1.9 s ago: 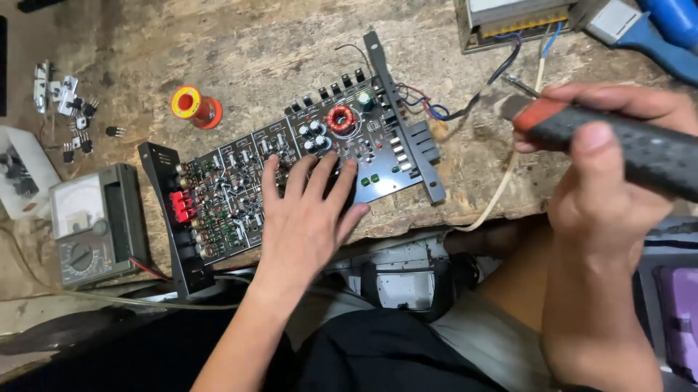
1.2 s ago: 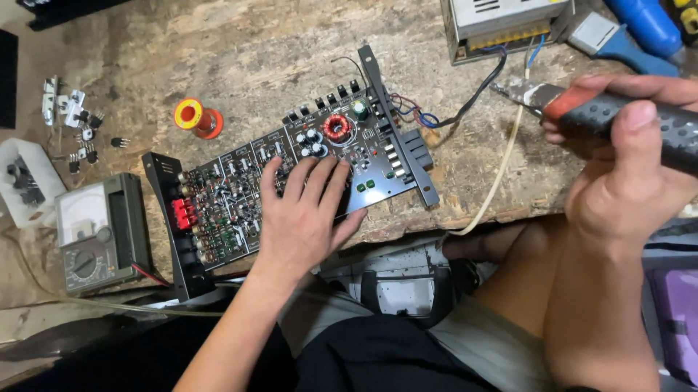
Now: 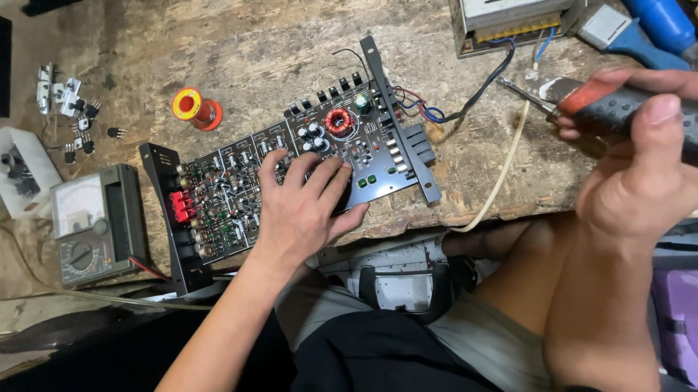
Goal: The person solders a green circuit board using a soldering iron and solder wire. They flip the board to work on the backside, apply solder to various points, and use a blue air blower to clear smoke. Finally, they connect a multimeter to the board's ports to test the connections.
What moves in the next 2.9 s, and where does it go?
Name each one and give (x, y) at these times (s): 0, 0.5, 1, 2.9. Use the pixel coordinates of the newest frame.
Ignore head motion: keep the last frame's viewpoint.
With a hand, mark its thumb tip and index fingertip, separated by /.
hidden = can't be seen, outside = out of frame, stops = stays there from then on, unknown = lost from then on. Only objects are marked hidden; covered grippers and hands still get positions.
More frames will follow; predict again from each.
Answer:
green circuit board with black end plates: (291, 181) (291, 181) (290, 182) (309, 185)
black and red utility knife: (622, 112) (644, 115) (476, 183) outside
left hand: (370, 202)/(346, 168) (313, 238)/(276, 185) (172, 265)/(111, 247) (207, 257)/(166, 247)
right hand: (660, 99)/(638, 84) outside/(649, 82) (440, 211)/(434, 186) (637, 57)/outside

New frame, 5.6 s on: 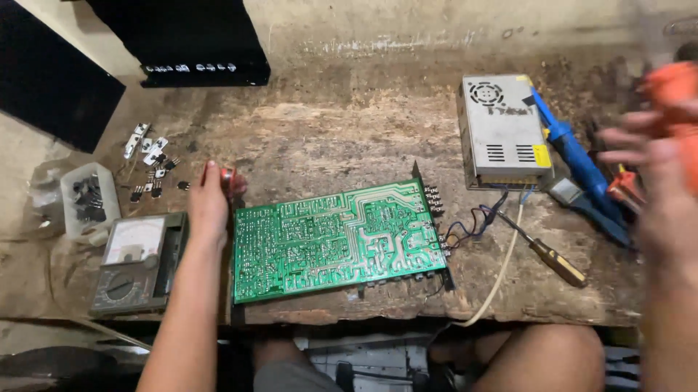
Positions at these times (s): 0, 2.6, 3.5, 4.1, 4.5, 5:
green circuit board with black end plates: (336, 240) (315, 248) (318, 230) stops
orange soldering iron: (674, 98) (388, 93) (374, 288) outside (416, 278) (420, 211)
orange and yellow solder wire spool: (226, 182) (137, 190) (344, 220) (377, 309) (336, 264) (321, 189)
left hand: (210, 161)/(225, 173) (146, 184)/(143, 182) (337, 244)/(325, 223) (356, 321)/(376, 325) (348, 281)/(342, 279) (328, 174)/(322, 176)
right hand: (600, 148)/(625, 115) (416, 130)/(399, 91) (376, 289)/(404, 255) (416, 350)/(427, 352) (417, 269)/(423, 259) (464, 261)/(465, 240)

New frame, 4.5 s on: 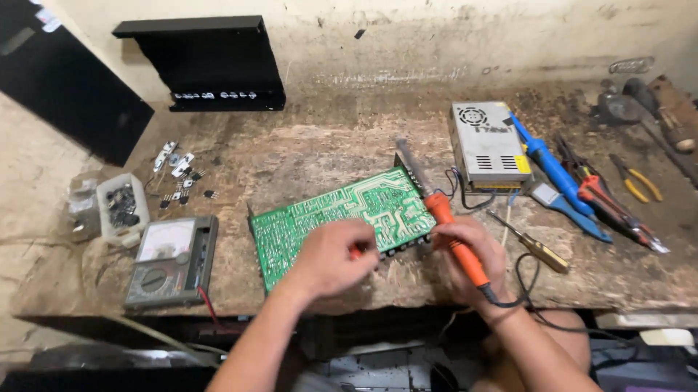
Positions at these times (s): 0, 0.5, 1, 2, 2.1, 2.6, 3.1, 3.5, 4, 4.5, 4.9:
orange soldering iron: (444, 216) (450, 225) (444, 239) (436, 239) (436, 239) (439, 252) (440, 260) (440, 259) (437, 254) (439, 259) (432, 244)
orange and yellow solder wire spool: (358, 253) (337, 180) hidden hidden hidden hidden hidden hidden hidden hidden hidden
left hand: (376, 254)/(371, 253) (350, 177)/(343, 180) (346, 178)/(338, 186) (346, 182)/(339, 189) (346, 183)/(340, 190) (349, 185)/(341, 192) (352, 186)/(341, 192) (352, 187)/(340, 193) (353, 185)/(341, 192) (353, 185)/(341, 190) (350, 180)/(341, 186)
right hand: (433, 240)/(439, 229) (468, 243)/(467, 228) (463, 254)/(462, 240) (455, 252)/(453, 241) (454, 253)/(453, 241) (455, 272)/(455, 253) (456, 292)/(454, 259) (457, 286)/(455, 258) (452, 279)/(452, 255) (457, 286)/(459, 260) (449, 261)/(449, 244)

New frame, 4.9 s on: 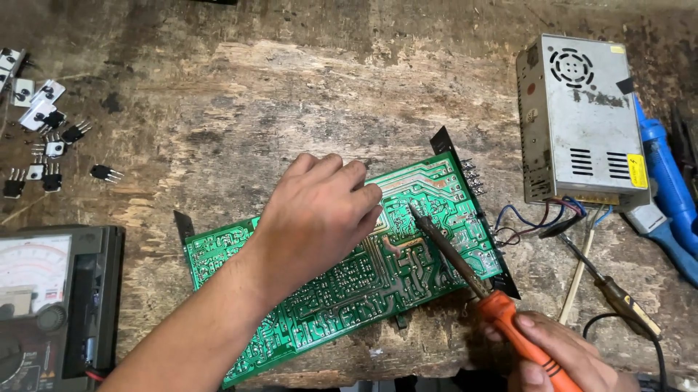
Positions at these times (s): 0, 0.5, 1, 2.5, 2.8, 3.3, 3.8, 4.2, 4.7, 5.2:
orange soldering iron: (496, 308) (513, 293) (522, 295) (506, 304) (506, 305) (507, 310) (509, 313) (509, 313) (514, 314) (506, 306)
left hand: (376, 198)/(358, 208) (377, 201)/(357, 211) (377, 198)/(360, 203) (391, 206)/(371, 209) (392, 203)/(371, 210) (394, 200)/(371, 214) (396, 202)/(371, 218) (396, 203)/(374, 219) (399, 201)/(383, 209) (398, 199)/(382, 207)
right hand: (529, 355)/(526, 316) (558, 335)/(542, 301) (568, 342)/(553, 305) (548, 352)/(537, 315) (549, 355)/(536, 318) (552, 357)/(537, 322) (552, 359)/(541, 323) (552, 353)/(540, 324) (559, 353)/(543, 324) (548, 353)/(533, 320)

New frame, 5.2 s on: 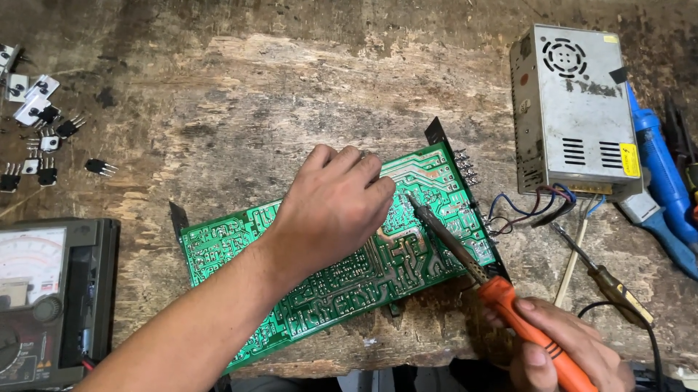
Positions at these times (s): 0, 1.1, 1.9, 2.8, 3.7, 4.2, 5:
orange soldering iron: (497, 294) (507, 299) (503, 302) (513, 304) (504, 306) (504, 307) (564, 310)
left hand: (388, 188)/(372, 197) (392, 194)/(372, 207) (396, 197)/(375, 208) (398, 190)/(379, 203) (398, 201)/(382, 216) (399, 205)/(389, 216) (418, 283)/(424, 287)
right hand: (537, 339)/(523, 307) (549, 344)/(536, 309) (546, 343)/(533, 312) (557, 351)/(543, 316) (548, 353)/(535, 316) (546, 353)/(532, 316) outside/(577, 344)

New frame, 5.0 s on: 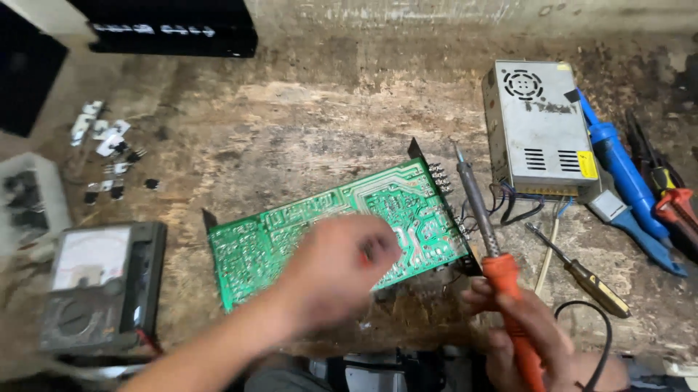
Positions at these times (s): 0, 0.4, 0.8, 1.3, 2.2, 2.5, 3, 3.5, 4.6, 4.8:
orange soldering iron: (501, 272) (507, 334) (524, 303) (474, 292) (476, 301) (467, 295) (474, 301) stops
orange and yellow solder wire spool: (365, 258) (437, 377) (415, 344) (324, 166) (335, 197) stops
left hand: (386, 254)/(392, 258) (476, 357)/(466, 364) (438, 358)/(430, 332) (339, 180)/(331, 156) (328, 200)/(337, 180) (328, 201)/(337, 181) (329, 203)/(339, 181) (331, 203)/(338, 181) (332, 206)/(341, 185) (333, 208)/(342, 186)
right hand: (499, 342)/(510, 297) (484, 375)/(512, 370) (508, 342)/(528, 335) (498, 332)/(500, 299) (486, 349)/(491, 303) (480, 330)/(481, 295) (488, 346)/(490, 305) (488, 335)/(490, 301) (484, 346)/(491, 301) (487, 352)/(492, 303)

